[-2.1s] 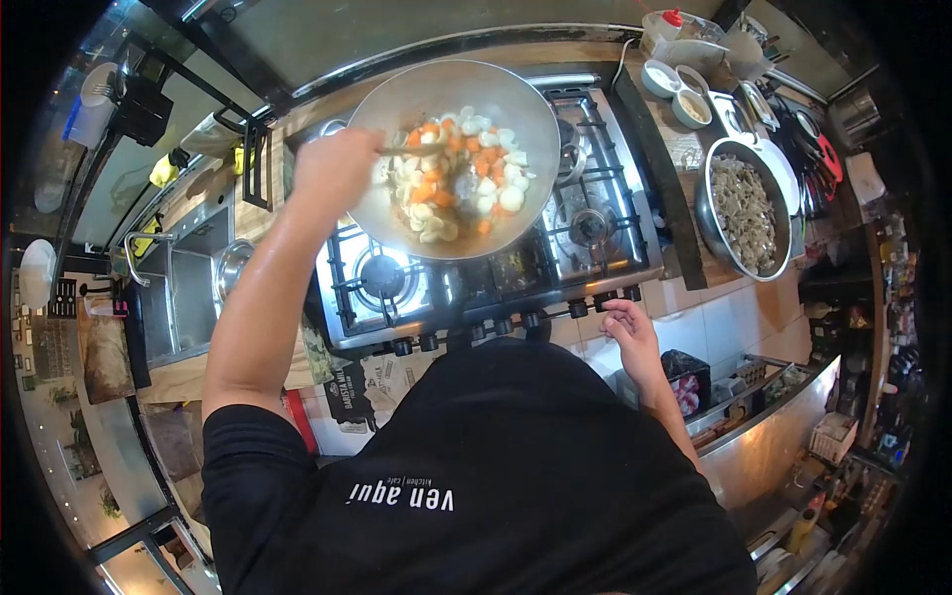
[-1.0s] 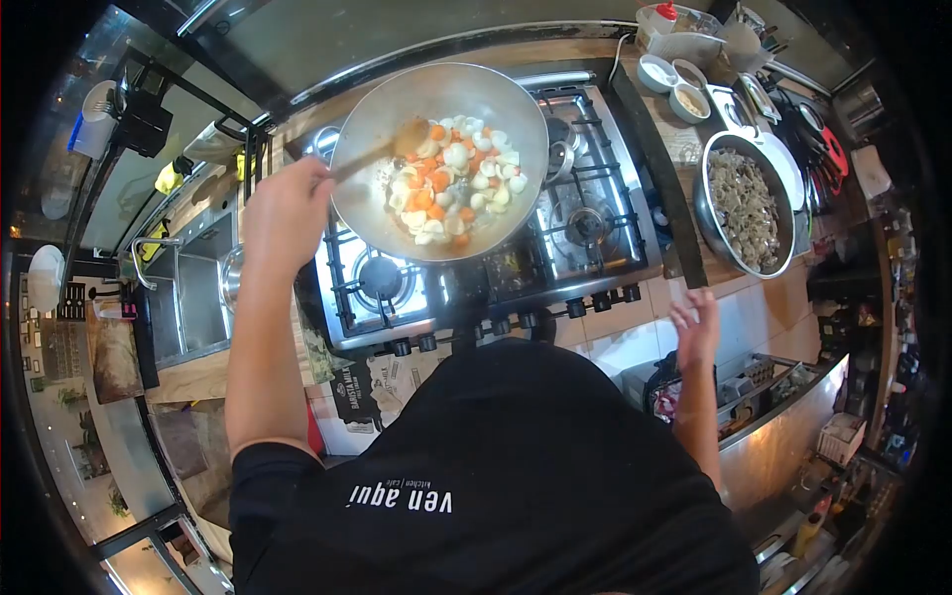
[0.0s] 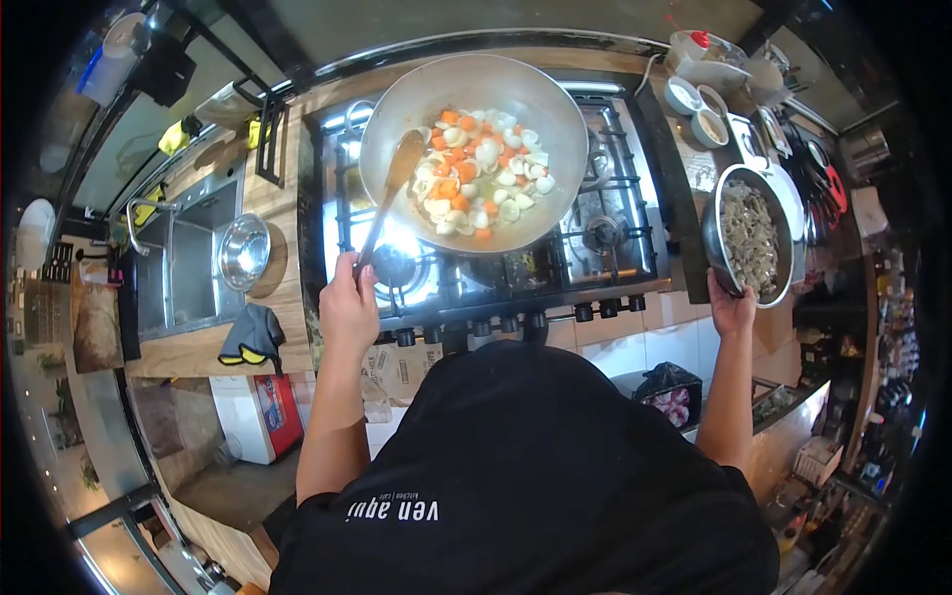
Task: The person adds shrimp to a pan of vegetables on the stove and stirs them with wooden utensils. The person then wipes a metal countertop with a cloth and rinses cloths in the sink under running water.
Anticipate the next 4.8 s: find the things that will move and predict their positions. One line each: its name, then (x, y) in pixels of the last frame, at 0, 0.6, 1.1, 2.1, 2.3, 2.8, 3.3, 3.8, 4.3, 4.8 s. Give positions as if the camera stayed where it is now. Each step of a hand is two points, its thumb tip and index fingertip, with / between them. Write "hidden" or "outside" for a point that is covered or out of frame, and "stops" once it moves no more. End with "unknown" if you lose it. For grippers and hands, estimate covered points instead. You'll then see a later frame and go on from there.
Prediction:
wooden spoon: (382, 205) (386, 198) (387, 191) outside outside outside outside (315, 2) outside outside
large steel mixing bowl: (748, 237) (735, 270) (737, 274) (668, 119) (580, 76) (493, 34) (487, 23) (478, 16) (480, 8) (466, 28)
pile of raw shrimp: (750, 238) (729, 271) (725, 274) (652, 116) (575, 78) (478, 88) (481, 106) (473, 139) (471, 178) (471, 178)
left hand: (366, 269)/(361, 259) (375, 264)/(373, 256) (378, 256)/(373, 252) (445, 69)/(447, 50) (433, 22)/(435, 14) (368, 53)/(360, 41) (358, 54)/(354, 44) (350, 44)/(338, 42) (336, 35)/(324, 31) (329, 55)/(317, 52)
right hand: (740, 282)/(723, 269) (718, 330)/(702, 306) (708, 319)/(695, 307) (700, 233)/(699, 208) (648, 171)/(651, 145) (586, 80)/(589, 31) (585, 75)/(587, 15) (574, 57)/outside (612, 64)/outside (579, 75)/(590, 1)

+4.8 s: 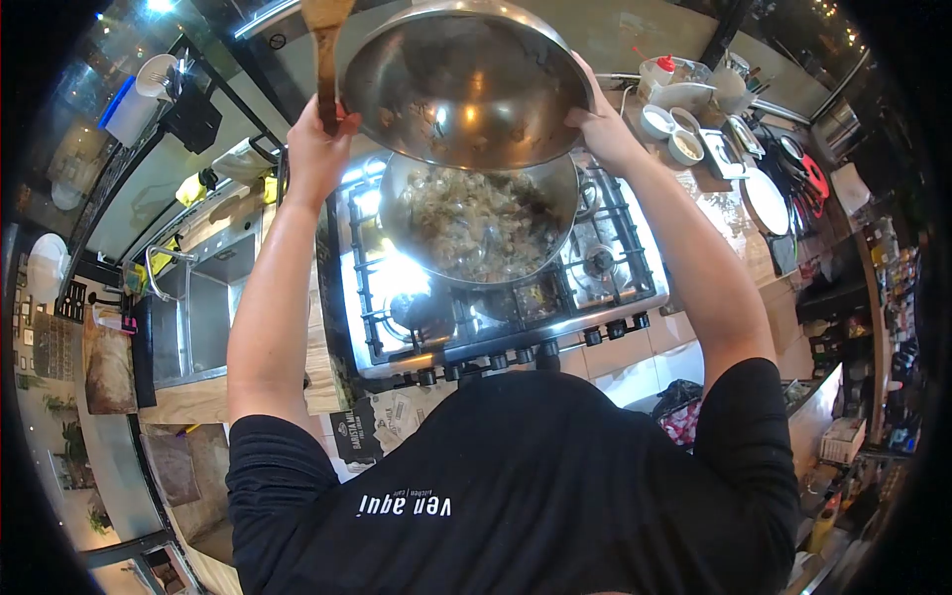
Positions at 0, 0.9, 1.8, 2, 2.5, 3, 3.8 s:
wooden spoon: (326, 59) (418, 201) (473, 119) (475, 168) (456, 166) (398, 240) (416, 274)
large steel mixing bowl: (466, 86) (498, 86) (496, 105) (493, 95) (491, 83) (626, 113) (734, 238)
left hand: (352, 113)/(340, 109) (391, 226)/(409, 203) (414, 152)/(437, 127) (417, 184)/(439, 161) (407, 190)/(426, 173) (381, 305)/(377, 286) (448, 327)/(424, 315)
right hand: (563, 118)/(565, 52) (582, 141)/(597, 88) (580, 153)/(591, 99) (583, 145)/(595, 91) (576, 134)/(590, 81) (681, 177)/(672, 161) (747, 286)/(734, 276)

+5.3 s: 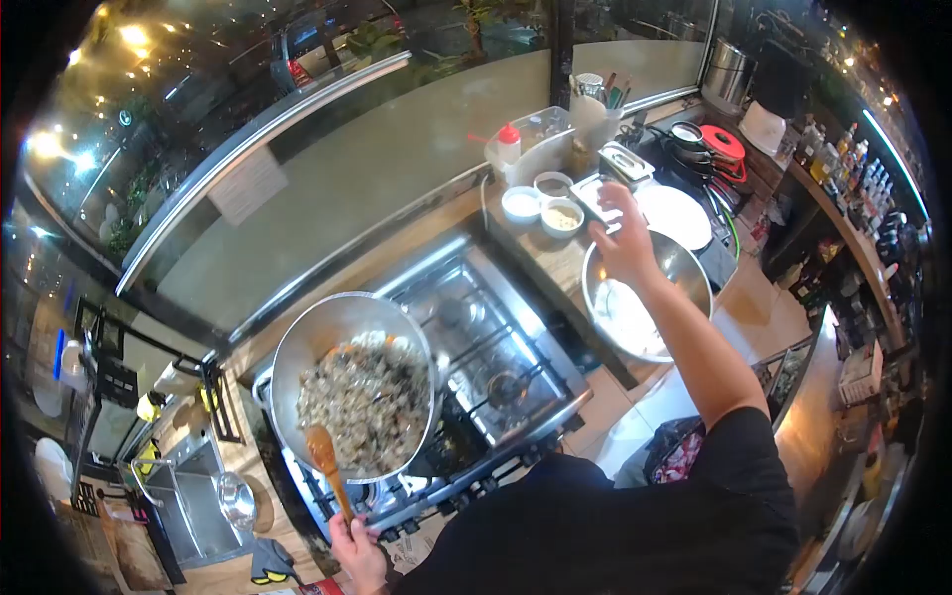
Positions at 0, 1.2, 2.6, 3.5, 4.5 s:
wooden spoon: (335, 479) (383, 484) (301, 495) (327, 514) (351, 494)
slotted wooden spatula: hidden hidden (475, 418) (481, 426) (509, 397)
left hand: (353, 521)/(350, 512) (415, 519)/(410, 517) (318, 540)/(311, 524) (345, 553)/(339, 540) (378, 542)/(366, 527)
right hand: (595, 228)/(599, 192) (573, 59)/(572, 58) (533, 449)/(535, 418) (505, 426)/(492, 408) (559, 420)/(529, 424)

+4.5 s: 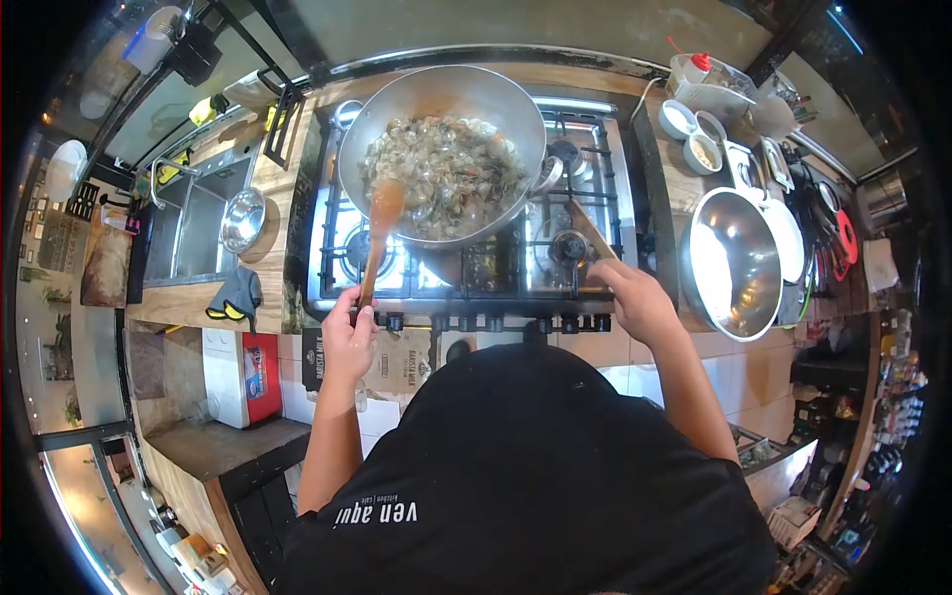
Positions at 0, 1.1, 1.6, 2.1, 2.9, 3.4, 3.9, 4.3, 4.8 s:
wooden spoon: (376, 245) (372, 258) (380, 257) (380, 261) (404, 255) (350, 233) (315, 202) (310, 199) (298, 185)
slotted wooden spatula: (595, 241) (557, 170) (553, 156) (558, 165) (547, 151) (538, 146) (559, 160) (565, 179) (605, 333)
left hand: (369, 309)/(367, 288) (370, 314)/(367, 296) (381, 314)/(378, 296) (386, 315)/(381, 296) (411, 315)/(405, 297) (347, 287)/(345, 272) (306, 250)/(307, 233) (296, 246)/(300, 228) (279, 232)/(282, 215)
right hand: (621, 294)/(596, 277) (578, 168)/(568, 158) (580, 141)/(583, 130) (585, 156)/(595, 143) (583, 142)/(593, 131) (577, 164)/(591, 166) (565, 203)/(580, 217) (576, 220)/(588, 224) (602, 337)/(602, 324)

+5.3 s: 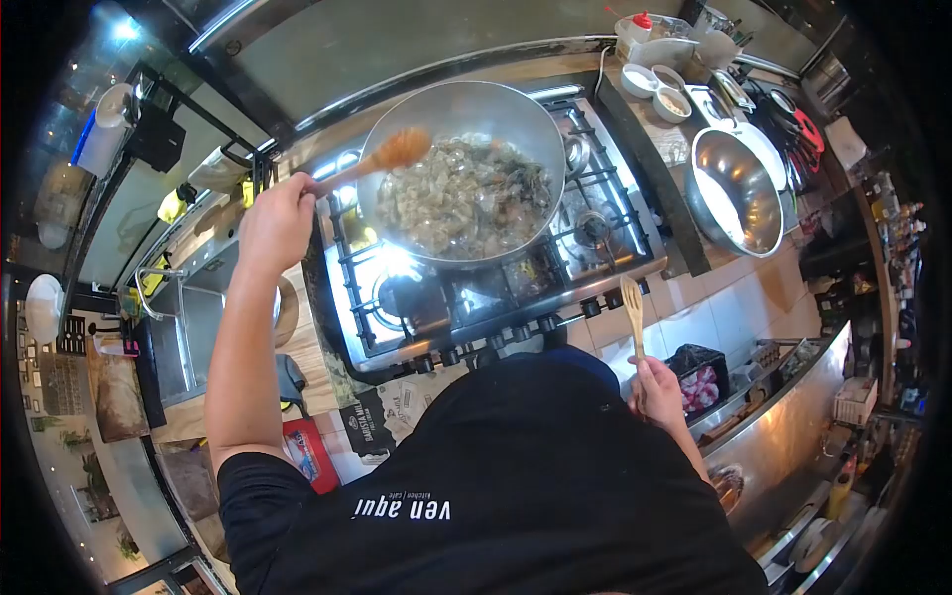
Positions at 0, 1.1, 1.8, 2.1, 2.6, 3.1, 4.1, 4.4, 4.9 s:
wooden spoon: (357, 170) (403, 166) (371, 171) (413, 208) (383, 154) (423, 168) (399, 161) (399, 170) (411, 170)
slotted wooden spatula: (637, 327) hidden (561, 155) (554, 150) (543, 143) (540, 146) (533, 153) (538, 157) (546, 165)
left hand: (309, 195)/(307, 188) (380, 142)/(375, 149) (354, 140)/(342, 138) (388, 192)/(381, 192) (356, 143)/(341, 150) (418, 161)/(394, 170) (388, 152)/(362, 157) (381, 153)/(377, 154) (394, 156)/(370, 158)
right hand: (644, 366)/(633, 357) (539, 163)/(529, 155) (579, 136)/(586, 126) (545, 192)/(534, 181) (576, 137)/(579, 125) (544, 155)/(540, 149) (555, 150)/(574, 138) (562, 158)/(563, 150) (585, 157)/(584, 146)

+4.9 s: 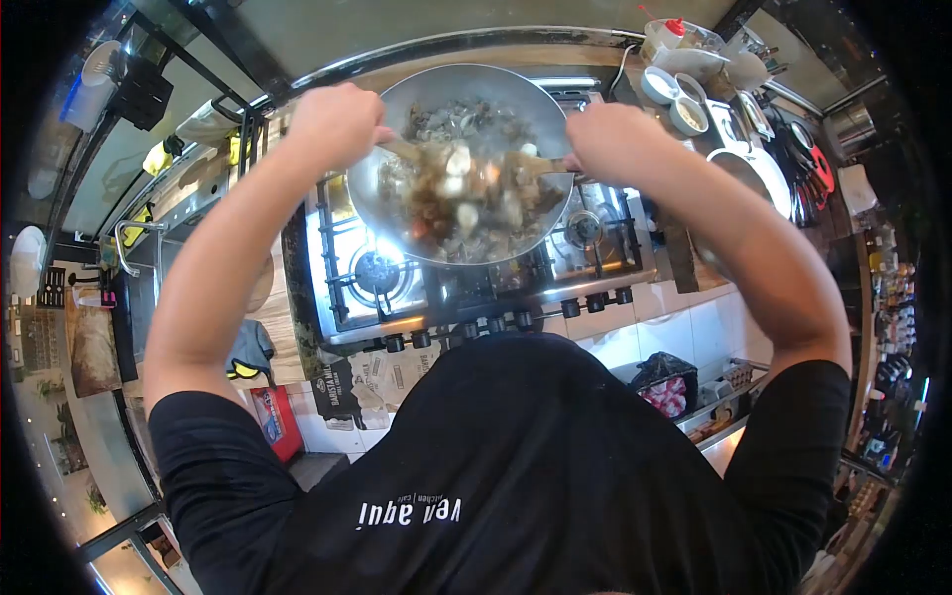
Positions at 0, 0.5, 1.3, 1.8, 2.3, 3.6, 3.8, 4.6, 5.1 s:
wooden spoon: (402, 150) (408, 190) (403, 138) (401, 106) (397, 132) (416, 205) (399, 161) (418, 192) (389, 180)
slotted wooden spatula: (547, 165) hidden hidden (547, 146) (548, 144) (526, 208) (532, 180) (531, 210) hidden
left hand: (385, 133)/(360, 132) (394, 184)/(379, 177) (420, 127)/(404, 132) (373, 98)/(365, 100) (375, 112)/(352, 110) (398, 200)/(379, 184) (380, 150)/(357, 146) (410, 175)/(387, 164) (374, 149)/(367, 146)
right hand: (591, 164)/(592, 151) (555, 196)/(544, 188) (548, 174)/(537, 158) (574, 145)/(572, 137) (593, 135)/(591, 130) (536, 209)/(554, 209) (557, 174)/(577, 176) (542, 208)/(564, 202) (557, 191)/(555, 178)

